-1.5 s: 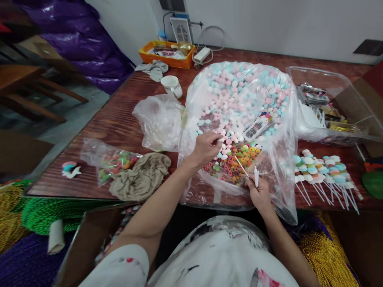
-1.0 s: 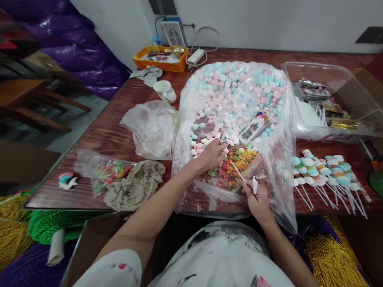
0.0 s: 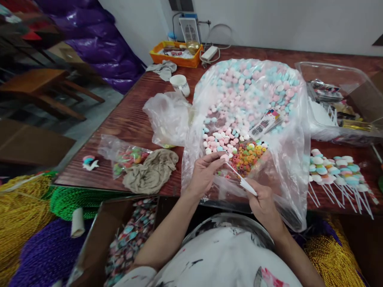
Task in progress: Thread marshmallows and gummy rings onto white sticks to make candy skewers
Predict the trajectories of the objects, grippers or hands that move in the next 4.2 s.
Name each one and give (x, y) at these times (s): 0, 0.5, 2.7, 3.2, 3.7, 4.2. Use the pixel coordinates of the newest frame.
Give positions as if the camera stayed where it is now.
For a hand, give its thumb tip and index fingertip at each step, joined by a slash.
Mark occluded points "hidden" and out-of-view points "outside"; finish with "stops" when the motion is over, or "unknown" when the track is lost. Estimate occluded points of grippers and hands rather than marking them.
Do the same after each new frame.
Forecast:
bunch of white sticks: (248, 187) (247, 187) hidden hidden (271, 185) (280, 179)
white skewer stick: (235, 171) (234, 172) hidden hidden (251, 171) (261, 167)
pink and white marshmallow: (224, 158) (225, 161) (243, 173) (248, 170) (254, 172) (262, 174)
left hand: (226, 160)/(225, 154) (226, 165)/(224, 155) (251, 191)/(249, 181) (250, 186)/(251, 175) (251, 190)/(256, 185) (228, 160)/(232, 159)

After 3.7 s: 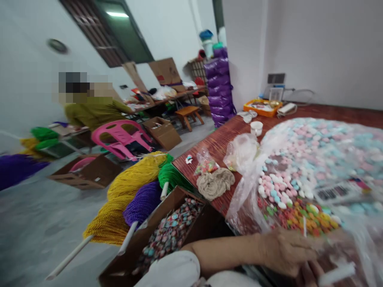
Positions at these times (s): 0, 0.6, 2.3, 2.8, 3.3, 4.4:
bunch of white sticks: (336, 274) (356, 278) hidden (299, 247) (298, 252) (295, 259)
white skewer stick: (305, 233) (324, 237) hidden (287, 224) (284, 222) (282, 227)
pink and white marshmallow: (311, 237) (323, 247) hidden (291, 231) (290, 235) (288, 237)
red gummy ring: hidden hidden hidden (285, 215) (276, 207) (277, 208)
left hand: (301, 258)/(309, 256) (280, 203)/(284, 204) (279, 218)/(281, 217) (281, 212)/(279, 210) (274, 209)/(277, 208) (276, 209)/(274, 206)
right hand: (294, 245)/(293, 239) (321, 256)/(314, 258) unknown

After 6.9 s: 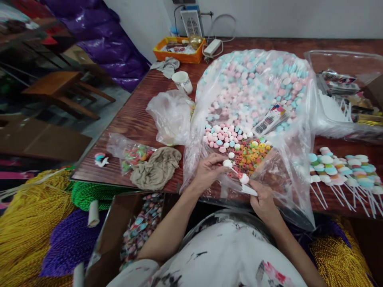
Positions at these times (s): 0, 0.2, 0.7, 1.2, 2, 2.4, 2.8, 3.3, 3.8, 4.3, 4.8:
bunch of white sticks: (250, 191) (249, 191) (248, 196) (248, 196) (254, 197) (257, 197) (257, 193) (274, 184) (269, 188) (276, 189) (282, 187)
white skewer stick: (238, 173) (237, 174) (236, 176) (236, 177) (235, 178) (235, 178) (244, 177) (259, 172) (257, 174) (260, 174) (264, 173)
pink and white marshmallow: (244, 179) (244, 180) (242, 182) (243, 183) (240, 184) (238, 184) (250, 180) (262, 176) (260, 179) (263, 179) (266, 178)
red gummy ring: (240, 175) (240, 176) (239, 179) (239, 180) (237, 180) (236, 180) (247, 176) (260, 173) (257, 175) (261, 176) (264, 175)
white and green marshmallow: (227, 163) (224, 165) (224, 164) (225, 165) (240, 171) (226, 171) (244, 182) (257, 168) (254, 171) (258, 170) (261, 169)
left hand: (229, 168)/(229, 159) (227, 172)/(225, 163) (224, 169)/(223, 162) (224, 171)/(223, 165) (238, 178)/(243, 170) (225, 176)/(229, 168) (241, 184)/(247, 175) (214, 161)/(216, 159) (217, 165)/(217, 164) (222, 160)/(227, 155) (240, 169)/(241, 171)

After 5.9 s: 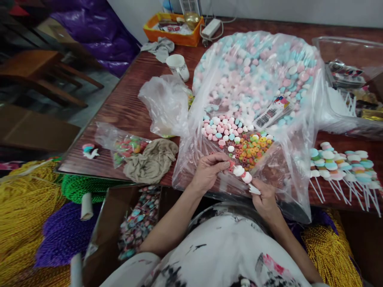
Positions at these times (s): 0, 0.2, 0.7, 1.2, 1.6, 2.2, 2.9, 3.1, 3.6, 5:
bunch of white sticks: (254, 190) (250, 190) (251, 193) (254, 192) (265, 188) (272, 184) (270, 183) (262, 183) (247, 192) (249, 188)
white skewer stick: (242, 174) (241, 174) (242, 174) (244, 175) (251, 174) (255, 172) (253, 170) (249, 171) (238, 176) (241, 171)
pink and white marshmallow: (247, 178) (245, 178) (246, 178) (248, 177) (253, 176) (257, 175) (255, 174) (252, 174) (242, 179) (244, 175)
white and green marshmallow: (239, 171) (238, 171) (238, 171) (240, 173) (248, 171) (253, 168) (251, 167) (246, 167) (234, 173) (238, 167)
red gummy ring: (232, 165) (233, 164) (234, 164) (236, 170) (245, 167) (251, 163) (249, 162) (244, 164) (231, 169) (235, 164)
blue and white marshmallow: hidden hidden hidden hidden hidden hidden hidden (230, 135) (222, 160) (233, 159)
left hand: (230, 165)/(228, 160) (232, 167)/(230, 164) (233, 167)/(235, 163) (237, 173)/(240, 171) (233, 161)/(236, 157) (229, 138)/(232, 140) (229, 138)/(235, 135) (230, 141)/(234, 133) (222, 162)/(222, 155) (226, 168)/(232, 156)
right hand: (254, 188)/(244, 182) (254, 189)/(244, 180) (252, 188)/(243, 178) (253, 186)/(245, 177) (255, 184)/(250, 184) (256, 181)/(255, 191) (256, 181)/(255, 191) (255, 184)/(250, 185) (251, 193)/(239, 182) (251, 190)/(240, 180)

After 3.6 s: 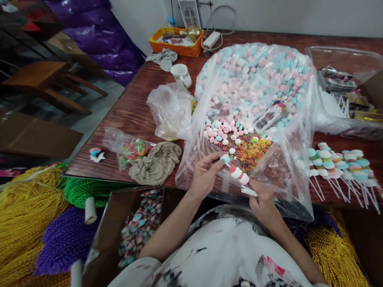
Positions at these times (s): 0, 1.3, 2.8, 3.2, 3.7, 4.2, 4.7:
bunch of white sticks: (249, 191) (251, 187) (277, 168) (271, 169) (279, 167) (257, 175) (251, 179)
blue and white marshmallow: (225, 159) (235, 159) hidden hidden hidden hidden hidden
white marshmallow: hidden hidden hidden (226, 137) (236, 136) (234, 160) (228, 164)
left hand: (225, 161)/(224, 154) (229, 167)/(234, 155) (227, 151)/(229, 153) (228, 138)/(229, 137) (236, 139)/(240, 135) (239, 168)/(233, 158) (233, 173)/(230, 162)
right hand: (253, 192)/(241, 182) (253, 189)/(242, 179) (270, 177)/(264, 174) (266, 178)/(261, 175) (270, 175)/(269, 175) (257, 186)/(254, 186) (254, 189)/(252, 190)

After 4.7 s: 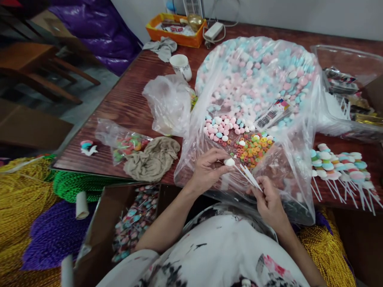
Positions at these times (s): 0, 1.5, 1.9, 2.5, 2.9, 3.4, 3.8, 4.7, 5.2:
bunch of white sticks: (251, 178) (247, 176) (256, 179) (266, 171) (252, 170) (245, 169) (248, 173) (250, 174) (265, 169)
white marshmallow: (229, 163) (229, 160) (245, 181) (257, 171) (248, 172) (242, 172) (242, 173) (244, 176) (259, 171)
white skewer stick: (241, 172) (239, 175) (239, 173) (254, 163) (241, 165) (238, 166) (237, 169) (238, 168) (254, 163)
orange gummy ring: hidden hidden hidden hidden (229, 149) (233, 154) (230, 158) (241, 172) (257, 168)
left hand: (233, 172)/(231, 160) (231, 165)/(233, 155) (243, 186)/(253, 180) (231, 144)/(230, 144) (231, 149)/(232, 146) (230, 163)/(236, 159) (228, 160)/(233, 154) (243, 172)/(244, 170) (225, 144)/(227, 145)
right hand: (254, 188)/(252, 190) (246, 187)/(243, 188) (248, 190)/(245, 190) (260, 181)/(256, 182) (254, 182)/(250, 183) (252, 183)/(245, 181) (250, 184)/(244, 183) (248, 184)/(244, 184) (262, 179)/(259, 180)

